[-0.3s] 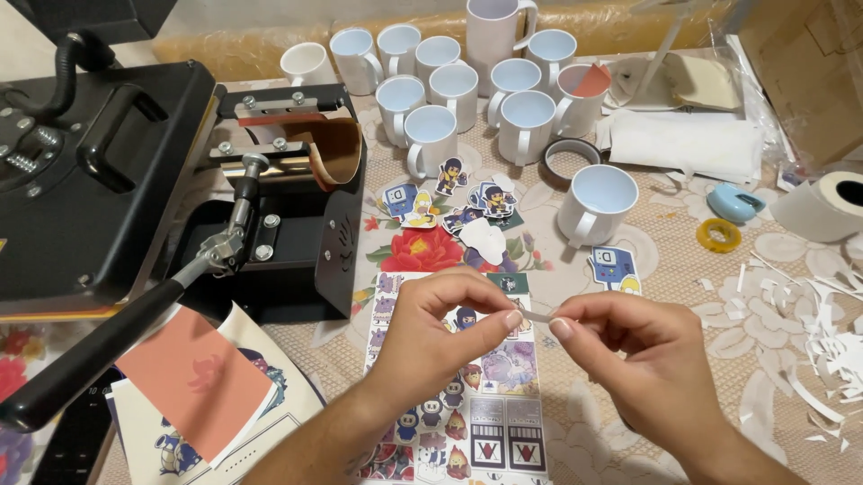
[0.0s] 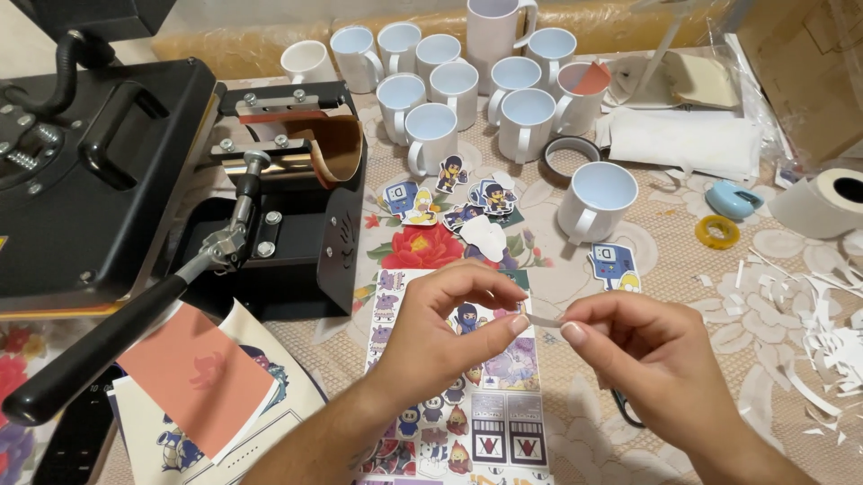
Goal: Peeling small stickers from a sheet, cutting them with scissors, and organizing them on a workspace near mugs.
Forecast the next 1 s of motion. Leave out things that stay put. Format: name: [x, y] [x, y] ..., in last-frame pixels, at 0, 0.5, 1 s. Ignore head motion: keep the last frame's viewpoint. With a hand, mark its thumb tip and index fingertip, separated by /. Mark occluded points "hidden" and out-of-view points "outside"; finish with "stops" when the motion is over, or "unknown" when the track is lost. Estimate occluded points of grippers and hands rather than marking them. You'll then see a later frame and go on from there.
small strip of translucent tape: [543, 321] [523, 308] [529, 304]
black-handled scissors: [623, 401] [604, 372] [605, 368]
left hand: [522, 322]/[520, 307] [510, 302]/[508, 299] [509, 309]/[513, 312]
right hand: [567, 331]/[561, 332] [588, 347]/[581, 335] [620, 396]/[605, 361]

